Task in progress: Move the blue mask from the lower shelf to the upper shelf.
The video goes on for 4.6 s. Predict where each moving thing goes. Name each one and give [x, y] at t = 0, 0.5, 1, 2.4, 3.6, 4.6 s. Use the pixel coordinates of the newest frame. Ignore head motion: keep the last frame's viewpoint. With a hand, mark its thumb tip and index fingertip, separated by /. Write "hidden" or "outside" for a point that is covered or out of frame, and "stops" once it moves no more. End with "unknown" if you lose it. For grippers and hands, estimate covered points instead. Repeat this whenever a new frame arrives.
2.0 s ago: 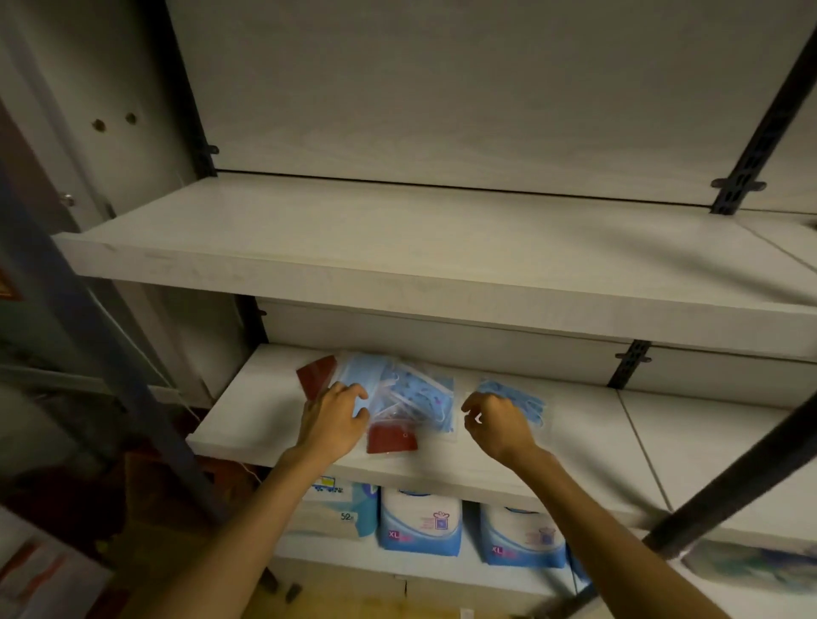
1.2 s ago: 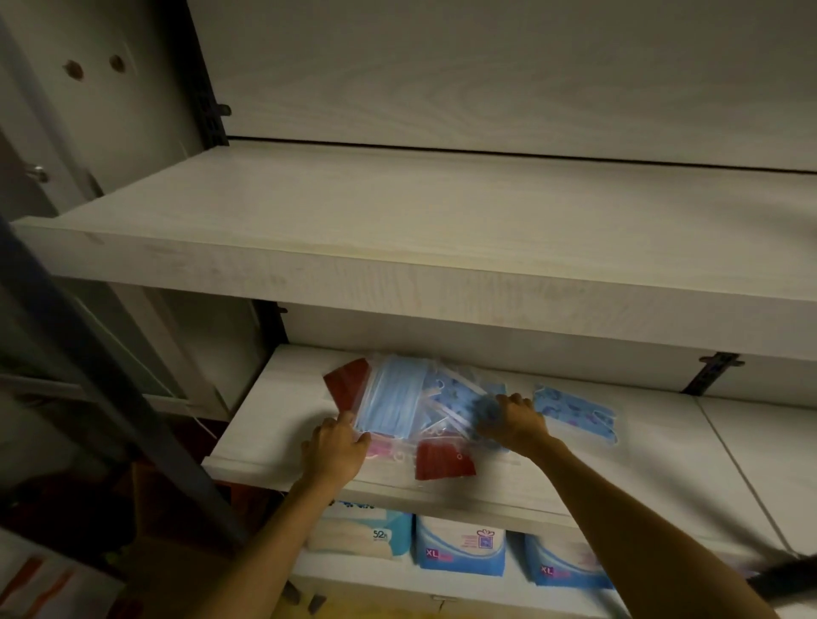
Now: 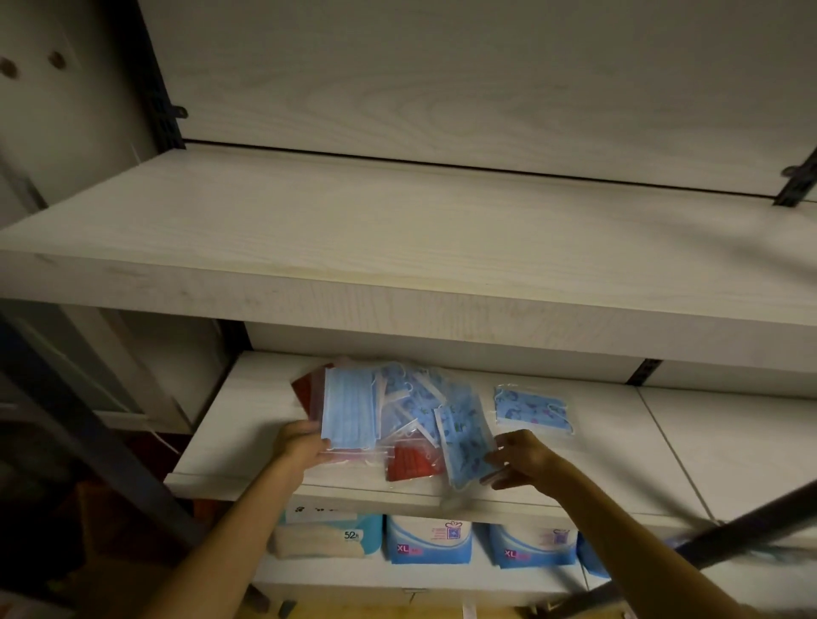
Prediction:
plain blue mask packet: [349, 408] [389, 419] [598, 536] outside outside outside
blue patterned mask packet: [465, 438] [523, 440] outside outside outside outside
left hand: [329, 442]/[326, 430] [361, 469]/[364, 438] [561, 609]/[566, 572] outside outside outside
right hand: [482, 453]/[482, 450] [543, 474]/[536, 467] outside outside outside outside

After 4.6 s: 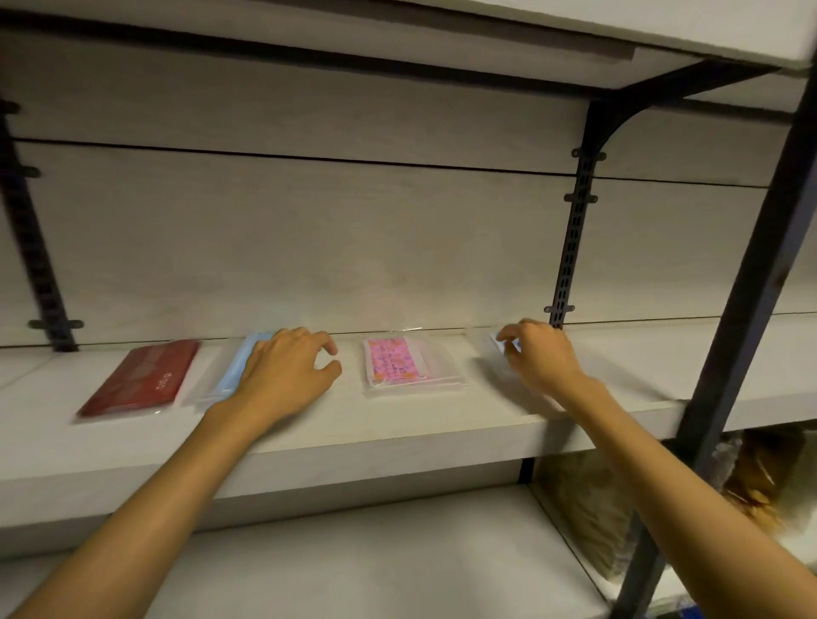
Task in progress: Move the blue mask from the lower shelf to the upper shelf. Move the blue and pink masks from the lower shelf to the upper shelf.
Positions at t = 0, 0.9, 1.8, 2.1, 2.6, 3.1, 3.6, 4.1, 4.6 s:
left hand: [337, 356]/[337, 347] outside outside outside outside outside outside outside outside
right hand: [512, 342]/[500, 336] outside outside outside outside outside outside outside outside

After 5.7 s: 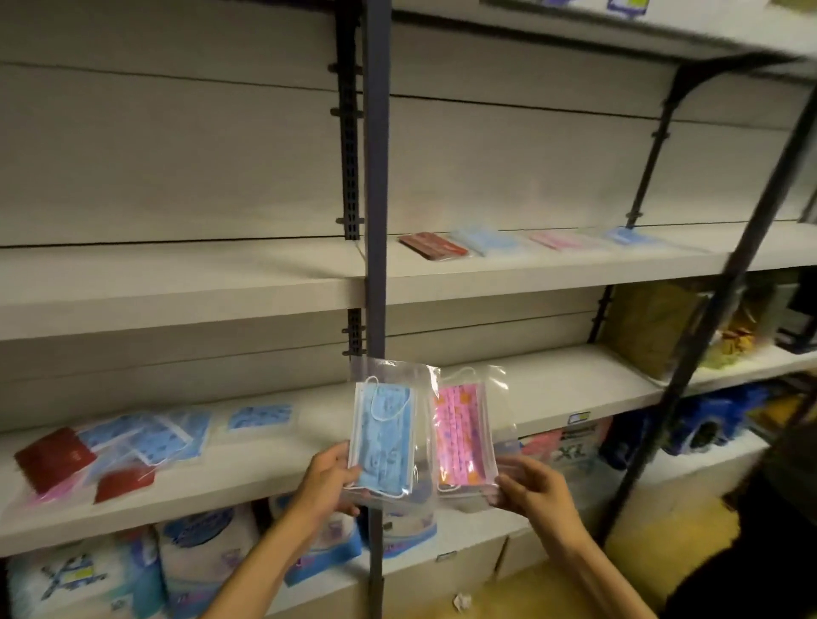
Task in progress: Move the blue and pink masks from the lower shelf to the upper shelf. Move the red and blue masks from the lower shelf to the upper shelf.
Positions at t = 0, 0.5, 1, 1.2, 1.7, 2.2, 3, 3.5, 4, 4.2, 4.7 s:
light blue printed mask packet: [384, 437] [496, 299] [487, 217] [476, 206] [452, 216] [406, 198] [423, 222] [448, 245] [441, 246] stops
pink patterned mask packet: [461, 434] [553, 289] [567, 231] [562, 237] [562, 236] [581, 234] stops
stack of red mask packets: [433, 245] [433, 245] [433, 245] [433, 245] [433, 245] [421, 253] [462, 246] [475, 242] [482, 243] stops
left hand: [359, 470]/[372, 451] [475, 328]/[481, 307] [473, 244]/[475, 221] [459, 235]/[470, 220] [438, 237]/[439, 227] [400, 222]/[393, 213] [405, 242]/[407, 236] [434, 244]/[421, 234] [443, 238]/[423, 235] [445, 247]/[433, 240] [353, 334]/[351, 320]
right hand: [500, 481]/[490, 464] [593, 320]/[585, 308] [600, 237]/[594, 239] [593, 237]/[589, 243] [583, 238]/[598, 234] [445, 234]/[442, 230] [463, 245]/[461, 237] [467, 242]/[463, 233] [468, 244]/[459, 230] [464, 243]/[454, 226] [404, 318]/[398, 295]

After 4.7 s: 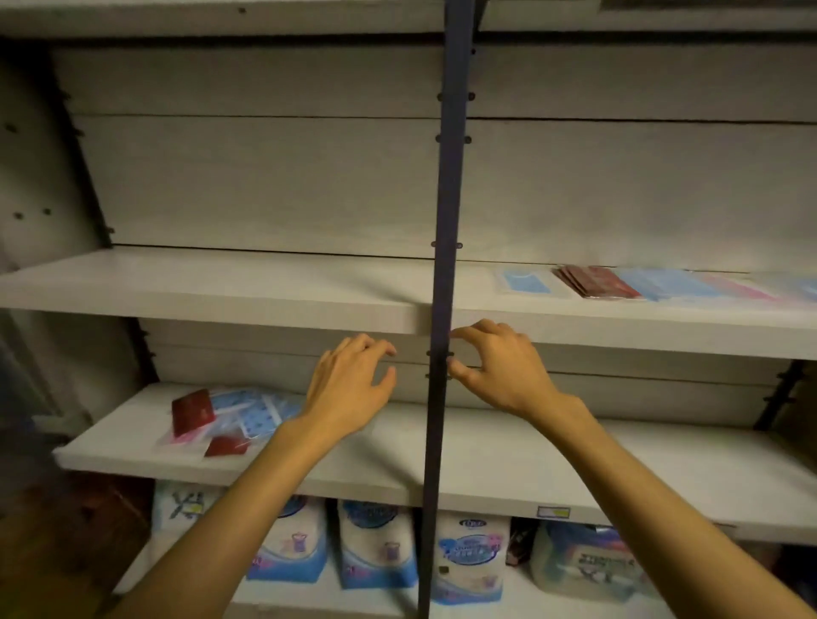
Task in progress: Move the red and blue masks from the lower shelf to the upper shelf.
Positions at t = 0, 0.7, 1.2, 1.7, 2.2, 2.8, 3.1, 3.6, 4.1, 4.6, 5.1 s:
red mask packet: [193, 411] [193, 411] [193, 411] [189, 410] [178, 404] [168, 391] [162, 393] [175, 390] [206, 396] [262, 452] [424, 456]
blue patterned mask packet: [259, 419] [259, 419] [259, 419] [259, 419] [259, 413] [267, 418] [265, 423] [262, 414] [277, 418] [351, 492] [500, 484]
left hand: [391, 366]/[395, 350] [219, 409]/[225, 402] [160, 437]/[155, 443] [181, 420]/[163, 446] [171, 417]/[165, 417] [162, 405]/[165, 399] [157, 410]/[164, 402] [167, 412]/[178, 401] [198, 424]/[209, 415] [255, 485]/[269, 470] [413, 489]/[422, 471]
right hand: [448, 358]/[451, 332] [303, 410]/[314, 397] [247, 412]/[256, 404] [234, 421]/[246, 413] [250, 417]/[262, 416] [245, 428]/[283, 420] [248, 430]/[275, 430] [242, 424]/[256, 426] [250, 439]/[263, 437] [324, 531]/[337, 522] [483, 525]/[494, 513]

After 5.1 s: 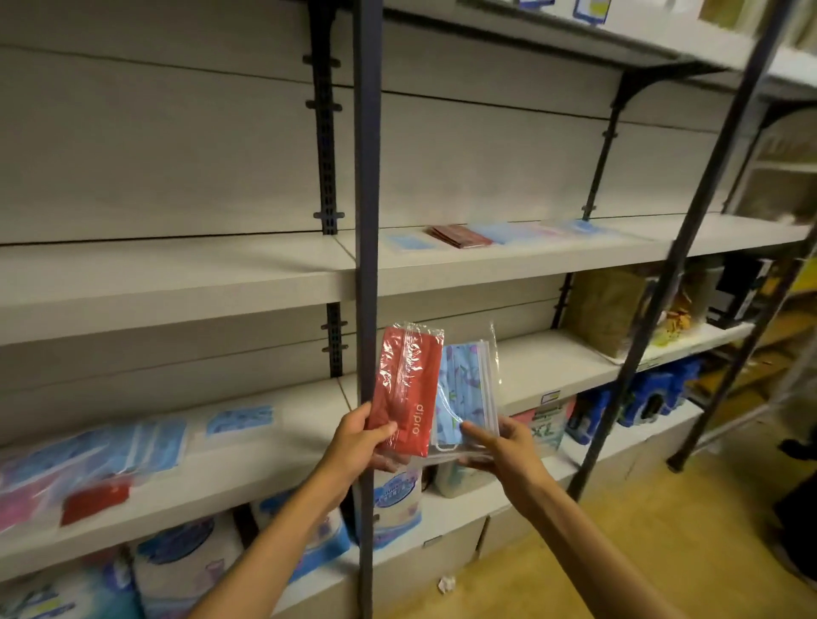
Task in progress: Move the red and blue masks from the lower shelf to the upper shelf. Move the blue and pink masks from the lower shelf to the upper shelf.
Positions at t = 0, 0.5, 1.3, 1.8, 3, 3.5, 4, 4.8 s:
red mask packet: [407, 391] [458, 268] [458, 227] [456, 237] stops
blue patterned mask packet: [461, 394] [507, 278] [537, 210] [550, 200] [592, 225] [592, 225] [592, 225] hidden
left hand: [397, 425]/[398, 409] [459, 286]/[458, 276] [474, 237]/[462, 233] [502, 215]/[494, 208] [525, 221]/[521, 214] [495, 233]/[487, 226] [402, 318]/[399, 307] [71, 437]/[79, 418]
right hand: [464, 424]/[464, 415] [512, 298]/[510, 294] [544, 224]/[545, 218] [562, 208]/[566, 204] [582, 218]/[575, 216] [520, 236]/[513, 230] [419, 310]/[410, 303] [182, 401]/[171, 383]

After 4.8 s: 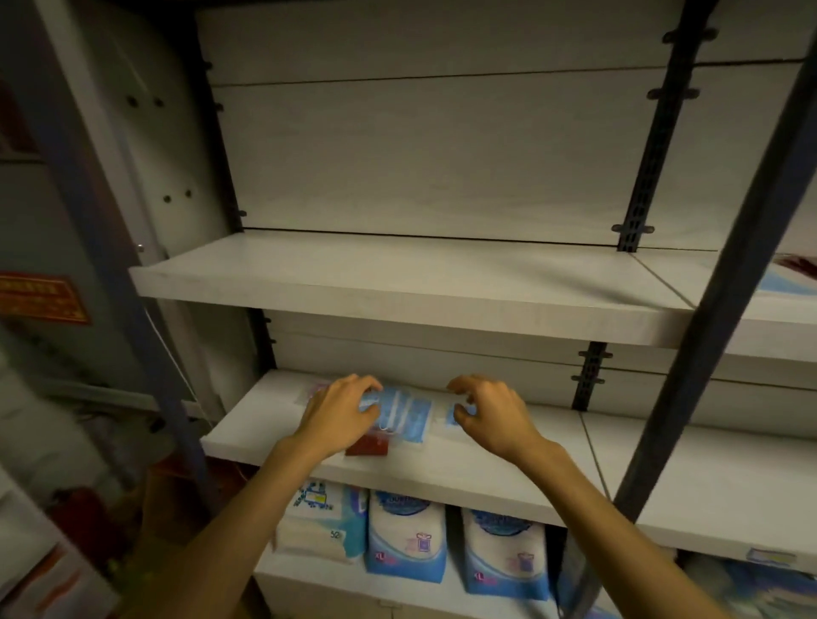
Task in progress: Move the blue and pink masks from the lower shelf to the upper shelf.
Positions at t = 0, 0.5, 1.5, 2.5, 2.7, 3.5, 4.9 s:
blue patterned mask packet: [349, 394] [349, 394] [345, 396] [303, 389] [304, 398] [275, 393] [340, 403]
pink patterned mask packet: [324, 425] [324, 425] [324, 425] [324, 425] [324, 425] [327, 426] [401, 406]
left hand: [375, 406]/[380, 391] [324, 418]/[323, 422] [325, 418]/[325, 401] [284, 395]/[285, 392] [274, 396]/[278, 393] [257, 380]/[259, 383] [315, 420]/[322, 407]
right hand: [456, 406]/[448, 384] [411, 412]/[402, 392] [402, 430]/[402, 419] [372, 421]/[375, 420] [362, 417]/[365, 418] [349, 427]/[358, 434] [415, 434]/[415, 430]

